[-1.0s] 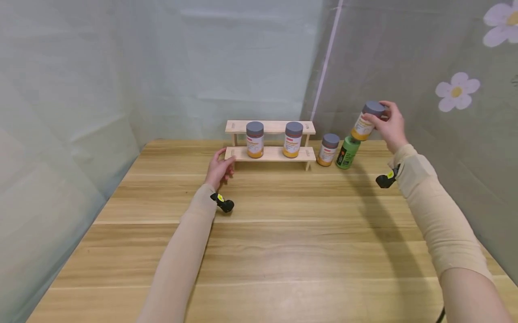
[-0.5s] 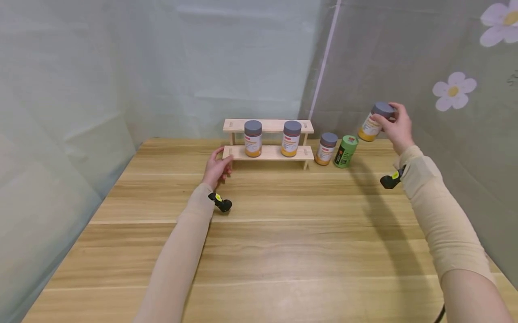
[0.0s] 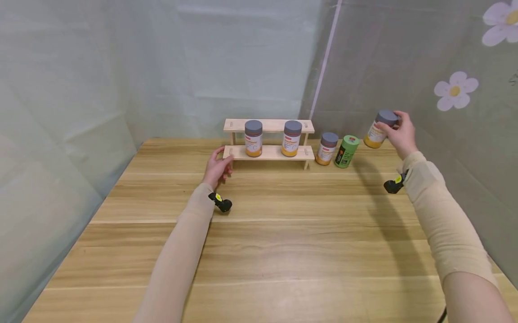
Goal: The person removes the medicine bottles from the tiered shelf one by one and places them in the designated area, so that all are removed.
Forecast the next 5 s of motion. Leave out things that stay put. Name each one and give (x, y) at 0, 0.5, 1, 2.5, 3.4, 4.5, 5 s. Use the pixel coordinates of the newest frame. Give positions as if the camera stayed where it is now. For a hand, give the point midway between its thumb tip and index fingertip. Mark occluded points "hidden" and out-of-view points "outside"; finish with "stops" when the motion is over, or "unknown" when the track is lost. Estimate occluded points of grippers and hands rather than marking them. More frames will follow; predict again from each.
medicine bottle with gray cap: (380, 129) (379, 136) (376, 144) (371, 153) stops
right hand: (379, 114) (377, 123) (373, 130) (367, 141) (370, 142) (372, 132) (366, 132)

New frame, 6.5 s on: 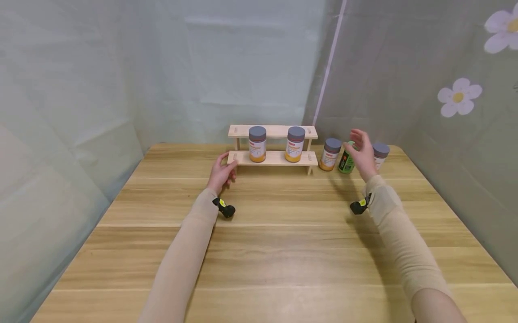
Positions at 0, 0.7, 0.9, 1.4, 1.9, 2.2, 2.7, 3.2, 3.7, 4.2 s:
right hand: (340, 135) (328, 137) (324, 137) (316, 137) (308, 137) (300, 139) (294, 137) (288, 133) stops

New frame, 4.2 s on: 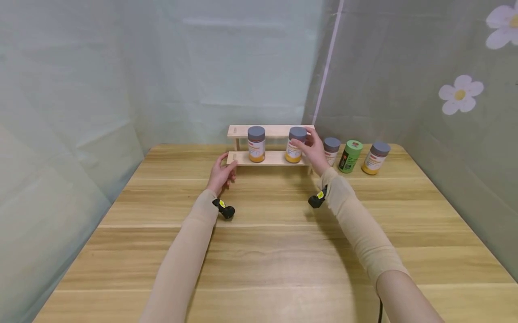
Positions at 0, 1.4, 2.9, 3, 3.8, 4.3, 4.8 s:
medicine bottle with gray cap: (295, 145) (314, 151) (334, 159) (335, 160) (340, 164) stops
right hand: (289, 133) (308, 140) (329, 146) (330, 148) (335, 151) (336, 154) (337, 155)

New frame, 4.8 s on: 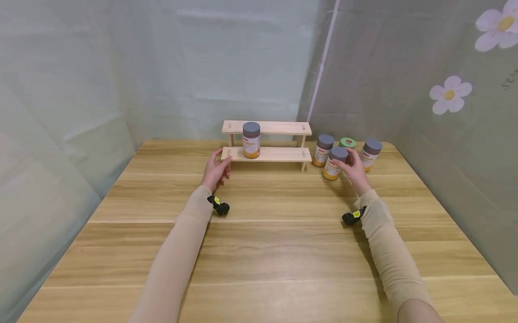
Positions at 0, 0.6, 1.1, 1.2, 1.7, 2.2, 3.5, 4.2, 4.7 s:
right hand: (331, 152) (339, 151) (341, 145) (340, 145) (334, 137) (321, 134) (297, 139) (282, 141) (272, 143)

